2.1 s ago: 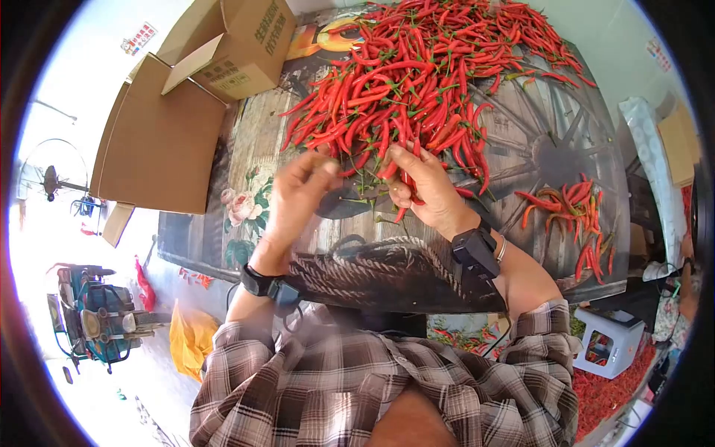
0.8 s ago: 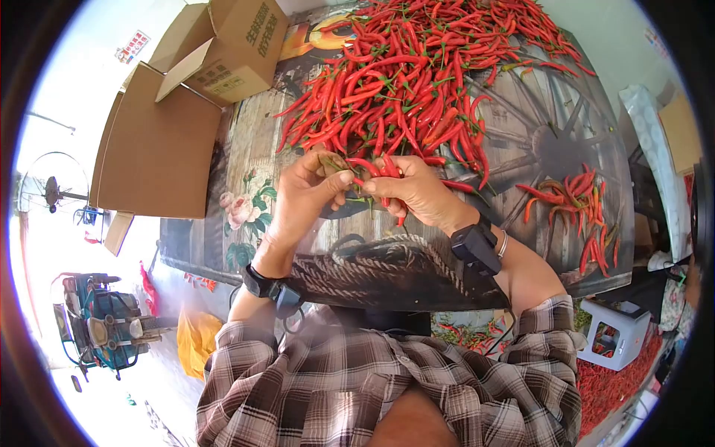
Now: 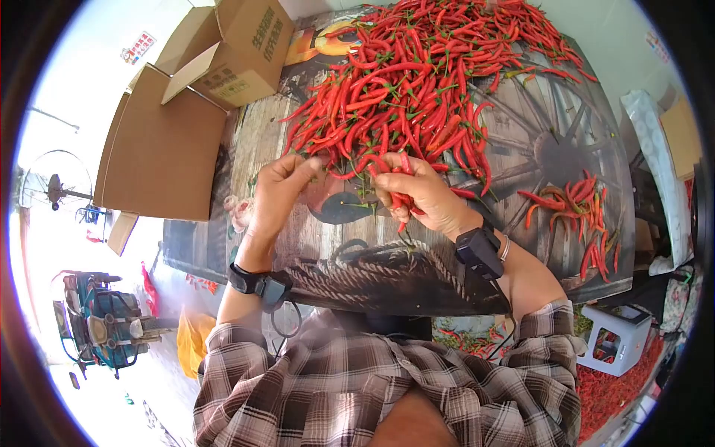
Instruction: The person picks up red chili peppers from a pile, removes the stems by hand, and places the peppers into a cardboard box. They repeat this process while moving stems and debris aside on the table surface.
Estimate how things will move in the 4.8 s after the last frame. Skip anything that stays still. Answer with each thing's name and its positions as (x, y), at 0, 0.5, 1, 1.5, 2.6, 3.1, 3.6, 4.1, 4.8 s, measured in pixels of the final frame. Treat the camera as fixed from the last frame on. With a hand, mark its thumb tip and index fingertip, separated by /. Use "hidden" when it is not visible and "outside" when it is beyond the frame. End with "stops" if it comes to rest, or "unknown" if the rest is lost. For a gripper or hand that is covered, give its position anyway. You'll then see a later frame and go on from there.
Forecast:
bunch of red chili peppers: (400, 190) (409, 187) (406, 190) (405, 189) (343, 204) (332, 217) (341, 216) stops
red chili pepper: hidden (333, 155) (365, 166) (381, 195) hidden hidden hidden hidden hidden
left hand: (312, 161)/(314, 169) (333, 164)/(324, 157) (345, 184)/(347, 176) (378, 223)/(370, 221) (321, 200)/(364, 192) (318, 204)/(338, 198) (325, 191)/(343, 182) (323, 189)/(340, 180) (319, 188)/(345, 185)
right hand: (380, 185)/(373, 181) (387, 175)/(386, 174) (381, 170)/(371, 171) (384, 169)/(381, 176) (319, 196)/(320, 196) (305, 224)/(320, 184) (320, 211)/(312, 177) (456, 129)/(453, 114) (489, 175)/(494, 170)

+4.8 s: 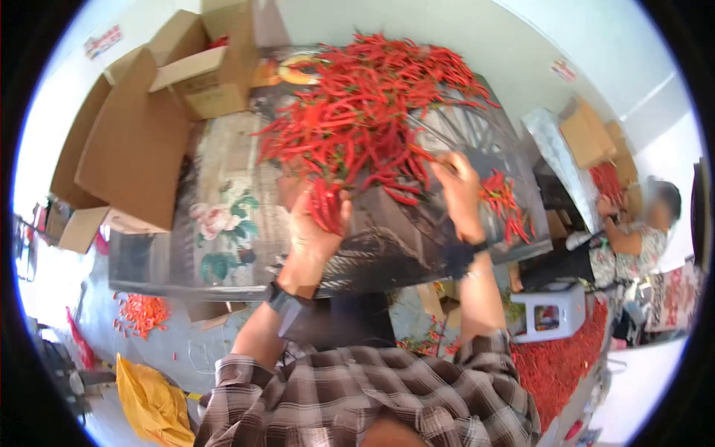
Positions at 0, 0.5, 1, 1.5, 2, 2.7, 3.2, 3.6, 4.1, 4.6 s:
bunch of red chili peppers: (325, 207) (258, 162) (187, 24) hidden hidden hidden hidden hidden hidden hidden
orange-red chili pepper: (425, 154) (452, 215) (454, 219) (497, 265) hidden hidden hidden hidden hidden hidden
small heap of orange and red chilies: (500, 198) (500, 198) (500, 198) (500, 198) (500, 198) (500, 198) (496, 195) (495, 193) (489, 189) (487, 190)
left hand: (305, 185)/(328, 182) (234, 142)/(254, 127) (178, 5)/outside (360, 263)/(368, 241) (364, 276)/(373, 261) (323, 276)/(327, 265) (322, 274)/(327, 264) stops
right hand: (435, 168)/(438, 165) (457, 228)/(459, 225) (459, 232)/(458, 229) (498, 280)/(498, 278) (490, 307)/(496, 302) (529, 244)/(537, 234) (516, 217)/(533, 210) (509, 222)/(521, 210) (509, 190)/(516, 186) (498, 176)/(511, 170)

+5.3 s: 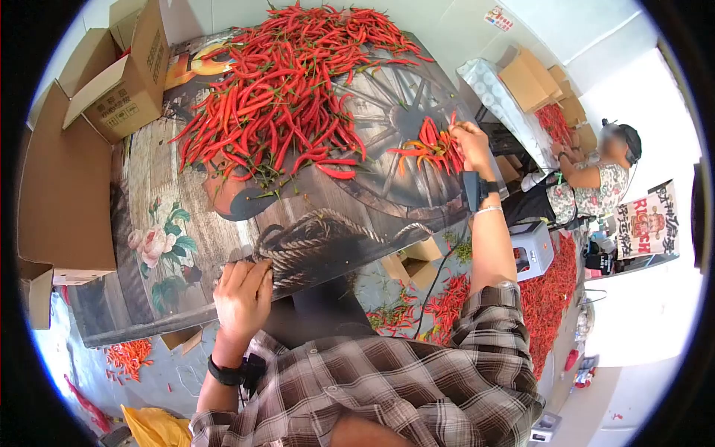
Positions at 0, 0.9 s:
small heap of orange and red chilies: (433, 148) (448, 155)
small red chili pepper: (454, 123) (399, 201)
left hand: (266, 275)/(267, 263) (313, 226)/(311, 242)
right hand: (449, 128)/(451, 130) (398, 205)/(402, 201)

